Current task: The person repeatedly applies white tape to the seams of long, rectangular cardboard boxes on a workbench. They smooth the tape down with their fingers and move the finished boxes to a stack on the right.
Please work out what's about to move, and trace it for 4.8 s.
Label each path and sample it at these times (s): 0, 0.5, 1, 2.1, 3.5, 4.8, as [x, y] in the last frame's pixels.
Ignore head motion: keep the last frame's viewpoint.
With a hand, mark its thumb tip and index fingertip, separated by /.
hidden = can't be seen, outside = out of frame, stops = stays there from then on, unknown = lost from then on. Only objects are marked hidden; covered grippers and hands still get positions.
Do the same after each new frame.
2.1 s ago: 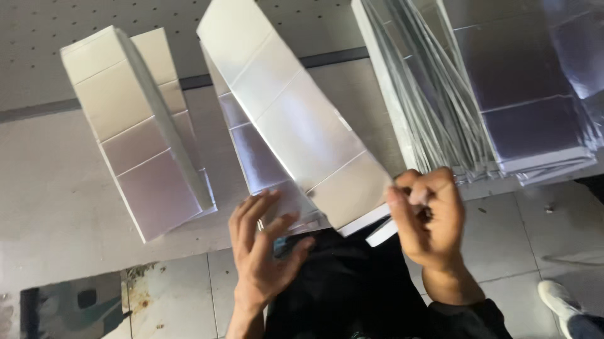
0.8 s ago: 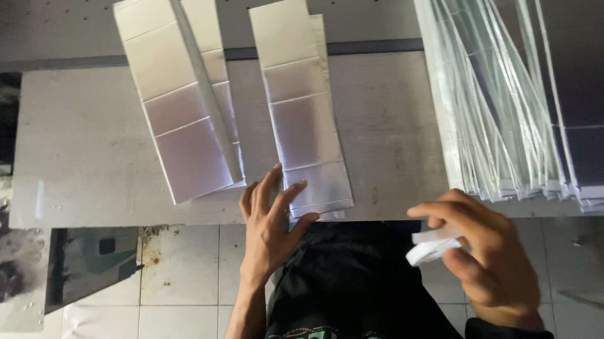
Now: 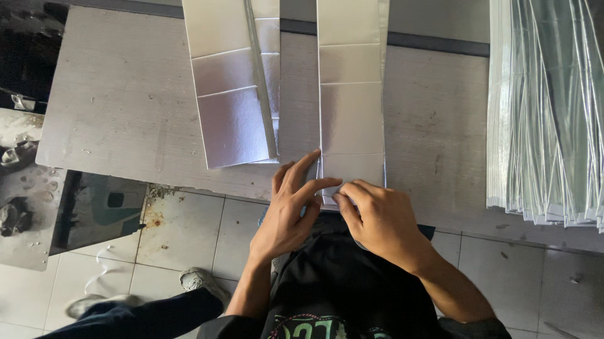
white tape roll: hidden hidden hidden [406, 222] [421, 235] outside
flat silver cardboard box: [351, 94] [351, 94] [351, 94] [351, 94] [351, 94] outside
left hand: [317, 199]/[339, 181] [322, 197]/[339, 182] [324, 201]/[338, 186] [350, 196]/[340, 187] [387, 200]/[390, 159] [346, 210]/[345, 172]
right hand: [339, 194]/[344, 204] [335, 194]/[343, 201] [356, 203]/[373, 198] [379, 197]/[394, 206] [436, 229]/[436, 233] outside

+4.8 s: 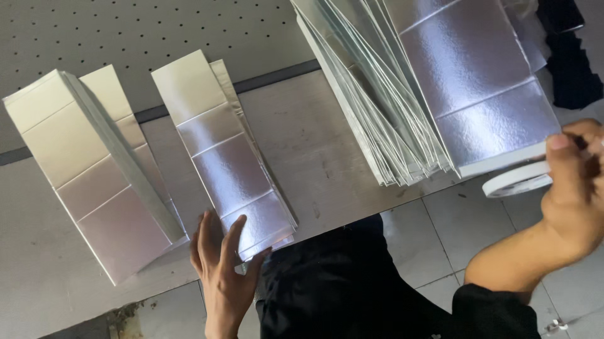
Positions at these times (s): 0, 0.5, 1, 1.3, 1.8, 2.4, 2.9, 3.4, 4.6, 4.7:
white tape roll: [518, 180] [529, 166] [410, 253] [290, 255] [281, 263] hidden hidden [317, 215] [312, 214] [312, 214]
flat silver cardboard box: [464, 52] [450, 51] [417, 67] hidden hidden hidden hidden hidden hidden hidden
left hand: [265, 250]/[243, 219] [260, 240]/[243, 211] [258, 247]/[229, 216] [252, 247]/[232, 226] [248, 248]/[234, 225] [228, 245]/[233, 226] [239, 241]/[234, 226] [234, 241]/[233, 226] [256, 226]/[239, 225] [240, 236]/[237, 227]
right hand: [557, 138]/[558, 152] [533, 111]/[563, 117] [429, 290]/[414, 201] [274, 239]/[277, 241] [242, 234]/[254, 237] [239, 232]/[252, 236] [244, 234]/[261, 227] [293, 209]/[300, 207] [279, 214]/[308, 212] [280, 214]/[309, 213]

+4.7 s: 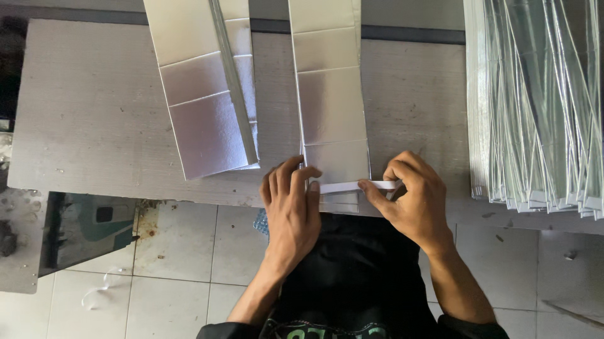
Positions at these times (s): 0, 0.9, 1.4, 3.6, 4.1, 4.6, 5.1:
white tape roll: [395, 196] [393, 210] [412, 234] hidden [351, 227] hidden hidden
left hand: [315, 187]/[317, 177] [366, 179]/[369, 137] [374, 177]/[368, 137] [309, 183]/[306, 166] [313, 204]/[315, 171] stops
right hand: [360, 182]/[393, 194] [389, 169]/[393, 199] [416, 249]/[419, 240] unknown

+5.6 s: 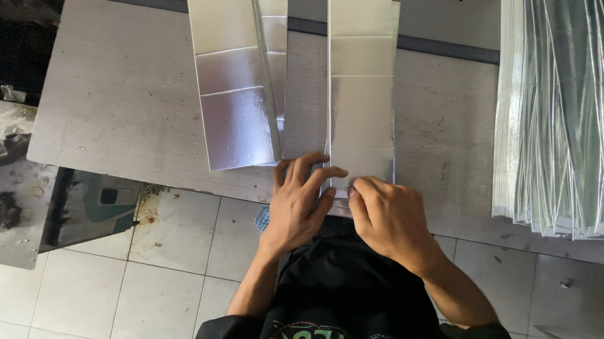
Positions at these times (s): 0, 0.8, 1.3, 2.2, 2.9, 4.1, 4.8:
white tape roll: hidden [415, 217] [417, 224] [414, 226] [414, 224] [416, 245] hidden
flat silver cardboard box: [361, 87] [361, 87] [361, 87] [361, 87] [361, 87] [378, 92] [563, 105]
left hand: [330, 192]/[344, 173] [334, 193]/[346, 175] [333, 193]/[346, 175] [339, 185]/[345, 178] [391, 190]/[406, 147] [413, 212]/[412, 204] [364, 197]/[366, 186]
right hand: [354, 190]/[359, 203] [395, 197]/[403, 202] [391, 194]/[404, 206] [387, 192]/[405, 208] [408, 183]/[406, 208] [416, 204]/[430, 207] unknown

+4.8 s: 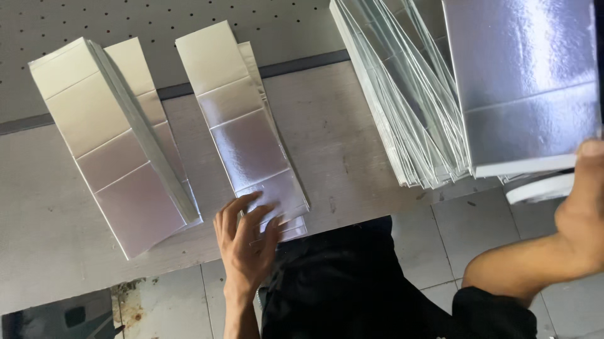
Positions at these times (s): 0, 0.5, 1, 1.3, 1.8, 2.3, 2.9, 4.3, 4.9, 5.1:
white tape roll: hidden hidden [346, 245] [289, 242] hidden hidden hidden [331, 220] stops
flat silver cardboard box: [377, 80] [499, 41] [499, 41] hidden hidden hidden hidden hidden hidden hidden
left hand: [276, 217]/[271, 206] [272, 213]/[268, 203] [230, 229]/[245, 207] [235, 230]/[242, 211] [239, 229]/[245, 216] [242, 226]/[246, 215] [253, 227]/[254, 217] [259, 218]/[260, 205] [296, 200]/[293, 170] [300, 198]/[291, 165]

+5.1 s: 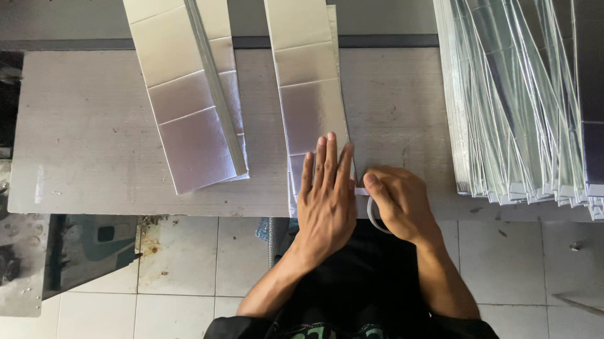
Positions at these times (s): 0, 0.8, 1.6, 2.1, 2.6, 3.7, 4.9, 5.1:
white tape roll: [377, 214] [370, 230] outside outside [495, 274] [318, 232] hidden hidden
flat silver cardboard box: [310, 91] [311, 93] [543, 70] [601, 80] outside hidden hidden hidden
left hand: [351, 183]/[351, 148] [356, 208]/[353, 180] [343, 213]/[334, 186] [339, 212]/[337, 193] [320, 206]/[306, 177] [281, 209]/[291, 188] [287, 199]/[291, 183] [291, 198]/[295, 185]
right hand: [367, 170]/[379, 204] [362, 201]/[379, 203] outside outside [460, 294]/[491, 227] [298, 190]/[305, 198] stops

